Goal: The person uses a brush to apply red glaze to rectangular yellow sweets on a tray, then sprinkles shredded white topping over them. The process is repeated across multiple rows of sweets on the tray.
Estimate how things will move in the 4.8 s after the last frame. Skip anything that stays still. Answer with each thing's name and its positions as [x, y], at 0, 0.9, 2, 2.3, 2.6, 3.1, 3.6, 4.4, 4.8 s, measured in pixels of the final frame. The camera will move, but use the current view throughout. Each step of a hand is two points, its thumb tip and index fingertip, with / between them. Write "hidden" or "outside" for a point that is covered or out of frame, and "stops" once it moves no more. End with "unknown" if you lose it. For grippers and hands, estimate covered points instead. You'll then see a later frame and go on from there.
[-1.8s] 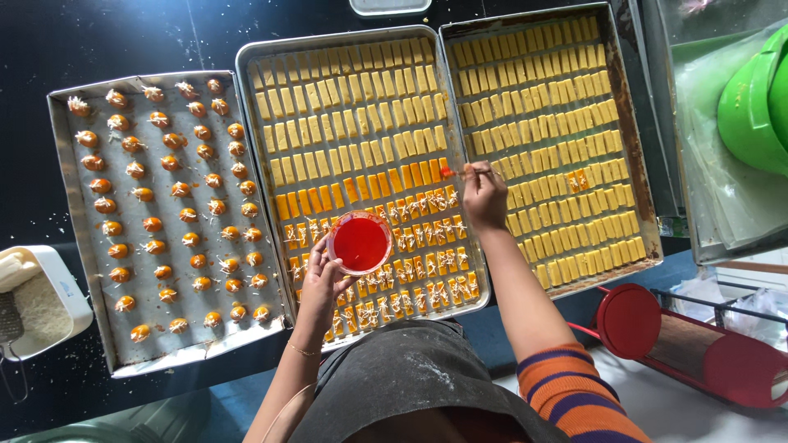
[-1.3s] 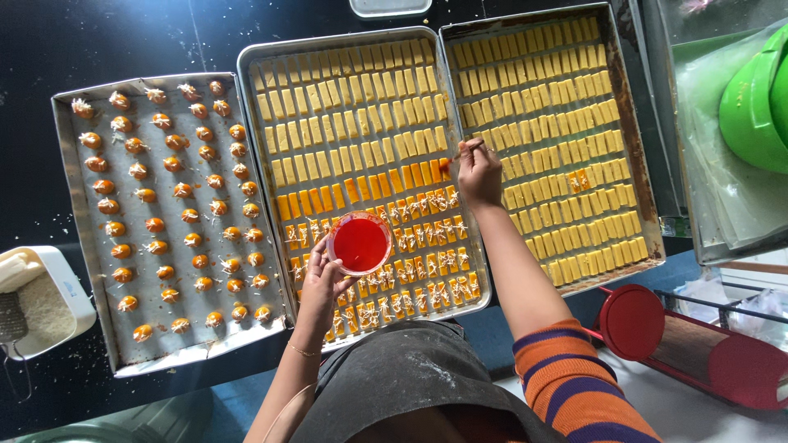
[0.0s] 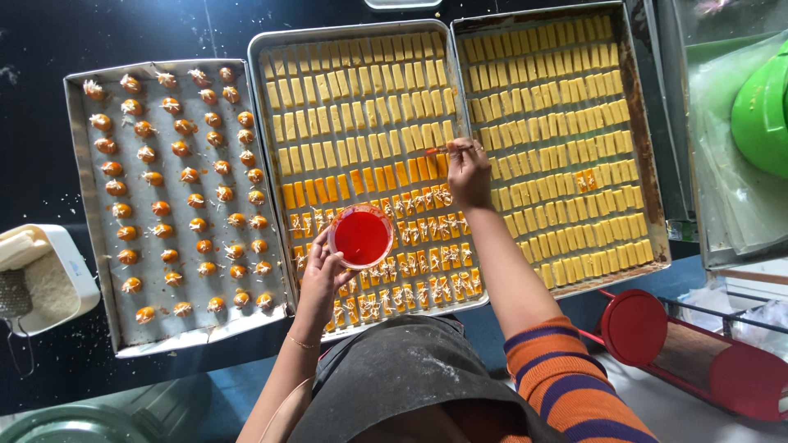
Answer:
plastic cup of red glaze: [362, 236] [352, 320] outside outside outside [51, 299] [109, 288] stops
small wooden-handled brush: [448, 149] [369, 376] [22, 418] outside [20, 390] [74, 333] [129, 321] stops
left hand: [342, 251]/[332, 227] [338, 347]/[329, 323] outside outside outside [22, 331]/[18, 307] [77, 318]/[82, 293] [78, 320]/[88, 294] [81, 321]/[90, 298]
right hand: [451, 145]/[451, 153] [385, 399]/[361, 393] [69, 279]/[66, 282] [102, 259]/[107, 265] [83, 263]/[78, 268] [246, 204]/[251, 193] [300, 192]/[304, 185] stops

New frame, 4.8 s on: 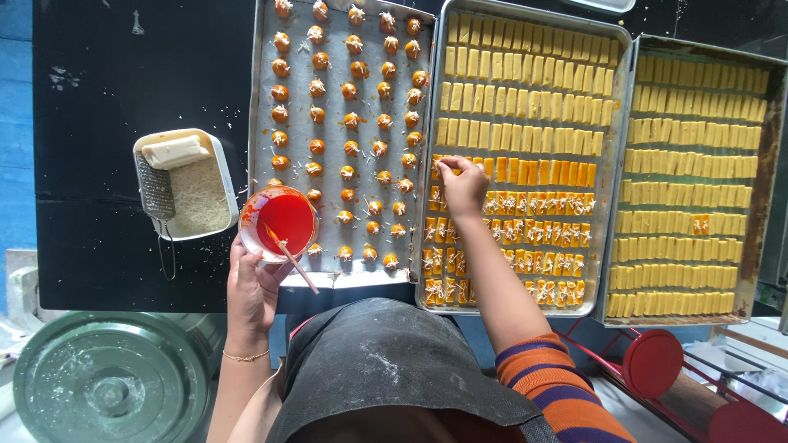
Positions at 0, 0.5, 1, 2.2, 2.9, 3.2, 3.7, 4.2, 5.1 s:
plastic cup of red glaze: [280, 223] [280, 221] [277, 223] [79, 259] [187, 221] [274, 221] [294, 239] stops
small wooden-handled brush: [292, 260] [293, 258] [292, 258] [111, 294] [204, 259] [286, 258] [307, 274] stops
left hand: [258, 245]/[252, 222] [260, 243]/[254, 219] [257, 244]/[251, 220] [54, 294]/[44, 273] [160, 247]/[153, 220] [254, 246]/[246, 220] [274, 261]/[265, 234] stops
right hand: [438, 165]/[442, 161] [452, 167]/[454, 165] [450, 165]/[451, 164] [223, 189]/[228, 195] [362, 171]/[367, 163] [460, 166]/[465, 160] [451, 172]/[453, 170] [467, 174]/[468, 171] [459, 170]/[459, 166]

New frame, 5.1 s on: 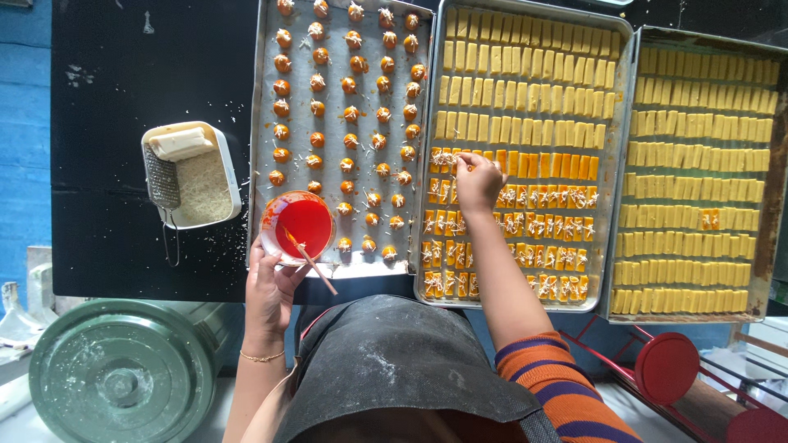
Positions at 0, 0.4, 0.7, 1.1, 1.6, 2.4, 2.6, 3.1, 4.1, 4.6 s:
plastic cup of red glaze: [297, 228] [289, 226] [217, 231] [110, 272] [103, 251] [300, 215] [305, 218] [306, 219] [315, 216] [313, 215]
small wooden-handled brush: [311, 262] [303, 262] [240, 270] [143, 304] [134, 286] [313, 253] [318, 255] [321, 257] [332, 247] [331, 247]
left hand: [279, 249]/[270, 226] [268, 250]/[260, 225] [197, 259]/[186, 235] [89, 308]/[77, 289] [78, 284]/[71, 262] [277, 236]/[272, 209] [284, 238]/[280, 213] [286, 238]/[281, 216] [292, 232]/[288, 211] [292, 234]/[287, 210]
right hand: [461, 161]/[461, 157] [467, 156]/[467, 153] [407, 141]/[411, 135] [222, 189]/[215, 186] [204, 184]/[199, 189] [482, 165]/[488, 161] [478, 165]/[482, 160] [480, 164]/[480, 158] [503, 161]/[507, 160] [506, 162]/[505, 160]

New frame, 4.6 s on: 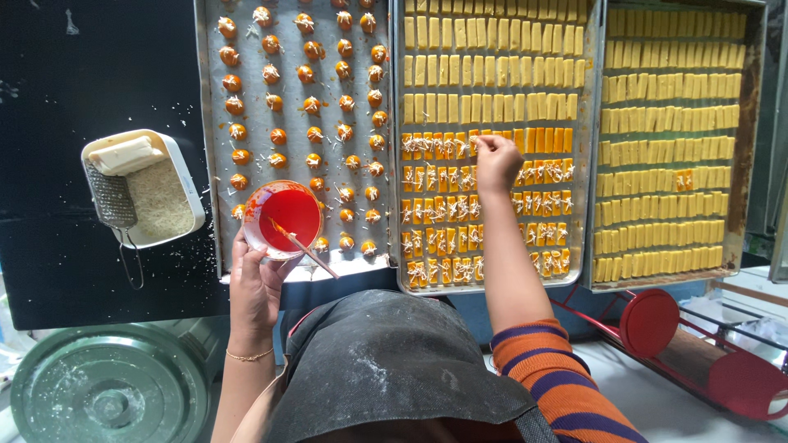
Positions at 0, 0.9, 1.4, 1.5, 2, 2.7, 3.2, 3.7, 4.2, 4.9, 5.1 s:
plastic cup of red glaze: [283, 219] [17, 297] outside outside [116, 217] [337, 216] [335, 218] [341, 218] [336, 221] [329, 222] [327, 220]
small wooden-handled brush: [305, 250] [70, 317] [36, 297] [43, 292] [152, 249] [355, 246] [357, 249] [361, 248] [359, 251] [352, 252] [349, 251]
left hand: [261, 242]/[254, 216] outside outside outside [87, 250]/[77, 220] [317, 241]/[307, 212] [318, 241]/[307, 217] [324, 241]/[312, 216] [319, 243]/[309, 221] [312, 243]/[303, 220] [308, 241]/[300, 218]
right hand: [480, 141]/[479, 139] [188, 198]/[181, 202] [169, 209]/[174, 210] [160, 207]/[162, 210] [265, 175]/[269, 166] [481, 144]/[485, 140] [479, 146]/[481, 143] [499, 145]/[497, 143] [497, 144]/[496, 140] [486, 141]/[486, 137] [485, 142]/[486, 137]

